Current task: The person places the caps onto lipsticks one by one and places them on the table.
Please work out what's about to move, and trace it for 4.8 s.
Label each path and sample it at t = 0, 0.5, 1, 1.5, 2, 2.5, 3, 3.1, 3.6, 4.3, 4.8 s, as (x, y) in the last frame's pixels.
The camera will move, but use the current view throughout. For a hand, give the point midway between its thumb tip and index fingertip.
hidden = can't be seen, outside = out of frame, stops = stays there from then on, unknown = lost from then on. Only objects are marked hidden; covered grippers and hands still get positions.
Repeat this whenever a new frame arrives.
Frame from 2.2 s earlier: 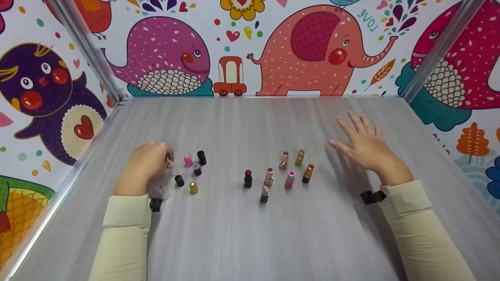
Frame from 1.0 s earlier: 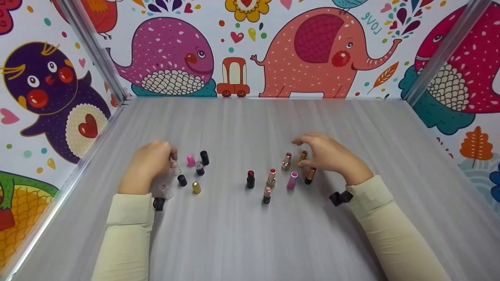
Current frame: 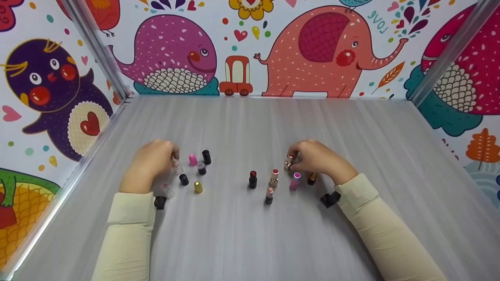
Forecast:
clear lipstick cap: (177, 165) (177, 165) (177, 165) (177, 165) (177, 166) (177, 166) (175, 164) (174, 159) (208, 138) (245, 152) (256, 158)
rose-gold lipstick with red tip: (289, 162) (289, 160) (292, 152) (304, 147) (313, 149) (311, 143) (308, 144) (307, 144) (300, 147) (290, 154) (282, 162)
left hand: (173, 165) (174, 165) (174, 165) (173, 165) (176, 166) (177, 165) (175, 162) (176, 156) (205, 140) (240, 156) (251, 164)
right hand: (290, 171) (289, 170) (290, 162) (300, 155) (308, 157) (309, 151) (306, 152) (305, 152) (299, 157) (291, 164) (284, 172)

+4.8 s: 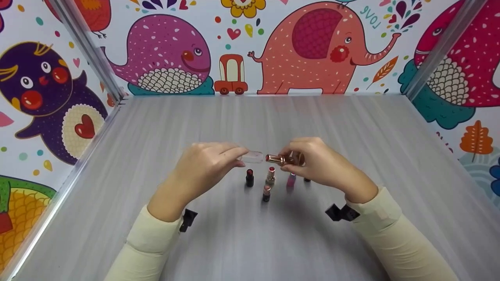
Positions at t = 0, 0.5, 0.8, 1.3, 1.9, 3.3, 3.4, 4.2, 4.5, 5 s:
clear lipstick cap: (252, 157) (257, 163) (260, 164) (260, 165) (260, 167) (257, 163) (257, 163) (212, 130) (194, 125) (170, 131)
rose-gold lipstick with red tip: (278, 159) (273, 164) (271, 165) (268, 166) (268, 167) (265, 166) (265, 165) (220, 134) (202, 130) (176, 136)
left hand: (247, 162) (252, 168) (255, 170) (257, 172) (257, 172) (259, 167) (258, 166) (211, 132) (196, 125) (172, 129)
right hand: (280, 169) (276, 174) (272, 174) (271, 173) (270, 176) (268, 173) (268, 173) (288, 144) (297, 136) (299, 137)

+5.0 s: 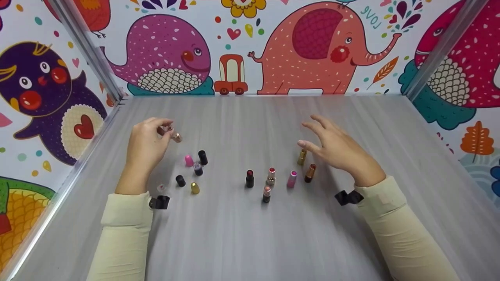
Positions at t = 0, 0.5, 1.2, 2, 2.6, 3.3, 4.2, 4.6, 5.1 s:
clear lipstick cap: (170, 131) (169, 139) (178, 145) (178, 147) (179, 147) hidden (177, 139) stops
rose-gold lipstick with red tip: (176, 137) (174, 144) (181, 151) (181, 154) (182, 154) hidden hidden hidden hidden
left hand: (172, 130) (169, 138) (178, 145) (177, 144) (178, 145) (190, 151) (187, 165) stops
right hand: (299, 137) (298, 142) (297, 144) (299, 145) (299, 143) (299, 141) (297, 142) (298, 143) (292, 146)

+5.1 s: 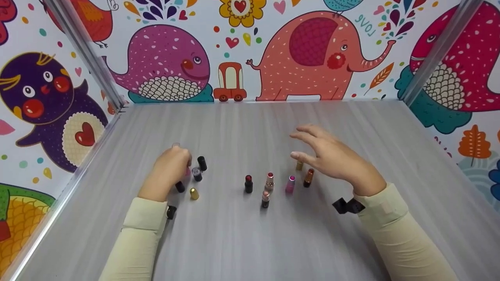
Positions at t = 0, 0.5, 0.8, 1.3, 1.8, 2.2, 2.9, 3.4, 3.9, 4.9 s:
right hand: (290, 151) (282, 176) (284, 186) (284, 185) (286, 187) (290, 194) (293, 192) (295, 191) (293, 192) (286, 188)

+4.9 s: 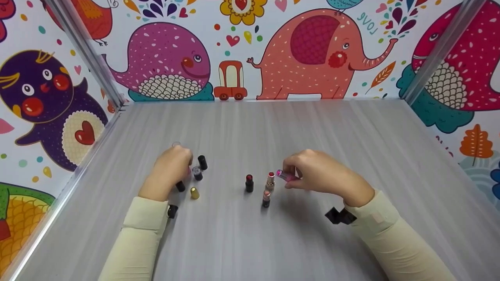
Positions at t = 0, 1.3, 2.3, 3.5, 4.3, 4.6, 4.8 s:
pink lipstick cap: (190, 170) (191, 138) (231, 144) (262, 164) (266, 169) stops
left hand: (187, 169) (188, 141) (229, 147) (258, 167) (262, 172) stops
right hand: (287, 188) (284, 184) (283, 184) (279, 181) (276, 181) stops

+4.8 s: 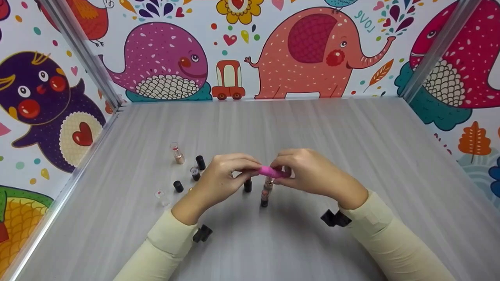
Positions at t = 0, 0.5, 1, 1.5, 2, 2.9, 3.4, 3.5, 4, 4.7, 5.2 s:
pink lipstick cap: (266, 171) (266, 172) (266, 174) (266, 175) (266, 175) (267, 171) (266, 171) (266, 171) (262, 166) (248, 154) (226, 144)
pink lipstick: (279, 174) (279, 174) (278, 175) (278, 176) (279, 175) (276, 171) (277, 172) (277, 172) (274, 167) (258, 157) (235, 147)
left hand: (261, 175) (262, 177) (263, 180) (263, 181) (264, 182) (263, 177) (263, 176) (262, 175) (258, 171) (243, 158) (222, 146)
right hand: (272, 180) (270, 181) (270, 182) (269, 184) (268, 183) (267, 178) (267, 179) (266, 179) (269, 176) (274, 161) (280, 150)

